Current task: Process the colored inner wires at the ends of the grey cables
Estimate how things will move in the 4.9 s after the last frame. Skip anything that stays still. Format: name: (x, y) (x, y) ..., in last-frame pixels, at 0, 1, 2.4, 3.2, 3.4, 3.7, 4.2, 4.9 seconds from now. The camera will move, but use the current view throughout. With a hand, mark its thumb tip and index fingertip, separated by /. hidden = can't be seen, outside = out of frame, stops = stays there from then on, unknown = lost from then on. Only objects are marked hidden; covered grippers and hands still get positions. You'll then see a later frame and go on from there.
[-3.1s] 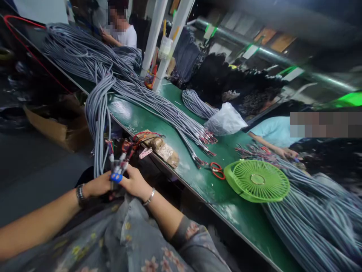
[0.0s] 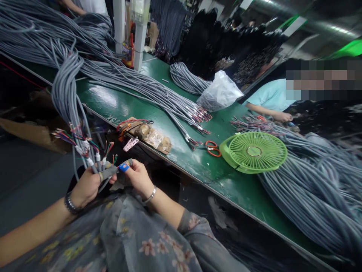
bunch of grey cables with colored wire ends: (65, 98) (69, 98) (71, 94) (67, 94) stops
left hand: (121, 171)/(113, 174) (121, 172)/(114, 176) (121, 165)/(112, 171) (122, 162)/(116, 163) (124, 163)/(118, 163) (127, 169)/(116, 173) (126, 161)/(116, 165) (126, 166)/(115, 172)
right hand: (113, 163)/(122, 169) (107, 163)/(120, 167) (115, 158)/(122, 164) (128, 132)/(125, 144) (129, 131)/(125, 143) (136, 130)/(127, 146) (132, 133)/(125, 145) (131, 134)/(125, 146)

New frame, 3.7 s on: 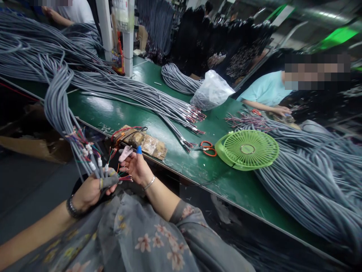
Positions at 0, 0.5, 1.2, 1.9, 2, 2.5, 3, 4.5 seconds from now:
left hand: (123, 179)/(113, 183) (122, 172)/(113, 176) (122, 177)/(113, 183) (123, 170)/(114, 172) (122, 170)/(115, 173) (123, 174)/(114, 182) (120, 172)/(113, 175) (122, 170)/(114, 175)
right hand: (130, 139)/(123, 154) (127, 142)/(122, 154) (126, 142)/(121, 154) (126, 141)/(120, 152) (126, 141)/(122, 152) (130, 140)/(120, 153) (125, 142)/(120, 152) (124, 144)/(121, 151)

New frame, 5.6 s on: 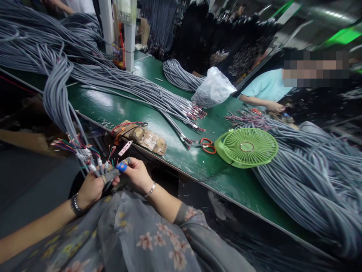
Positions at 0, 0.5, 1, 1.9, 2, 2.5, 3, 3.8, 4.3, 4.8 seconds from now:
left hand: (123, 173)/(115, 174) (123, 168)/(113, 172) (123, 166)/(116, 168) (119, 169)/(112, 172) (120, 168)/(112, 170) (124, 165)/(115, 167) (122, 167)/(112, 169) (123, 169)/(113, 174) (123, 169)/(112, 173) (118, 167)/(111, 167)

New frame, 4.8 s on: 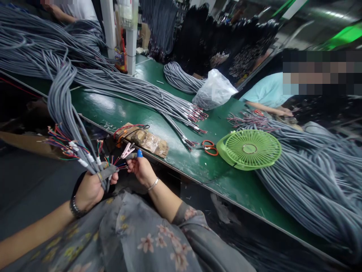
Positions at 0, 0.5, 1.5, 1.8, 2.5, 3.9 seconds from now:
right hand: (129, 146)/(126, 160) (128, 138)/(122, 150) (127, 138)/(123, 150) (125, 138)/(124, 148) (126, 150)/(122, 161) (123, 150)/(121, 162)

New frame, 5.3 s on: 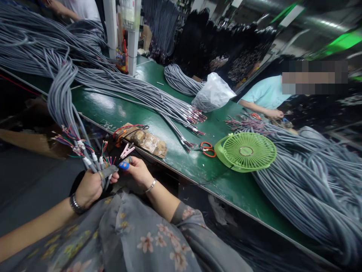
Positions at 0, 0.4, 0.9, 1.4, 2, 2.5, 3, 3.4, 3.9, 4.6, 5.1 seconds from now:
bunch of grey cables with colored wire ends: (61, 110) (59, 109) (60, 110) (59, 109) (61, 109) (61, 108) (61, 110) (61, 111) (61, 111) (59, 117) (59, 127)
left hand: (120, 169)/(113, 169) (122, 166)/(117, 167) (126, 168)/(119, 169) (123, 167)/(116, 167) (125, 168)/(118, 167) (122, 166)/(117, 165) (122, 166)/(117, 165) (118, 164)/(110, 165) (120, 161)/(113, 164) (120, 170)/(116, 172) (127, 186)/(120, 184)
right hand: (114, 165)/(124, 167) (128, 140)/(124, 153) (127, 138)/(123, 150) (128, 142)/(126, 154) (132, 137)/(122, 149) (127, 139)/(121, 149) (128, 139)/(122, 148) (127, 139)/(123, 149) (124, 141)/(124, 148) (125, 160)/(128, 165) (120, 171)/(123, 172)

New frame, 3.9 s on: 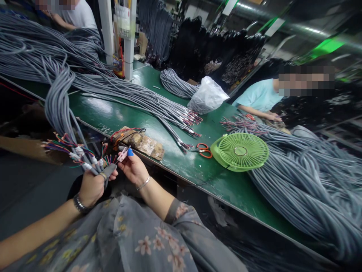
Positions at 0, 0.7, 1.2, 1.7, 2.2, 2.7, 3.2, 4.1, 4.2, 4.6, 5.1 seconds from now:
bunch of grey cables with colored wire ends: (58, 116) (57, 122) (57, 132) (57, 130) (58, 119) (60, 115) stops
left hand: (118, 164)/(111, 167) (117, 174)/(114, 175) (125, 189)/(118, 188) unknown
right hand: (122, 145)/(121, 151) (123, 163)/(126, 168) (118, 175)/(121, 175) (113, 182)/(121, 184) (109, 176)/(122, 173) (107, 174)/(120, 173) (111, 172)/(120, 174) (112, 169)/(116, 173) (111, 168)/(116, 173) (107, 169)/(117, 175) (106, 176)/(117, 175)

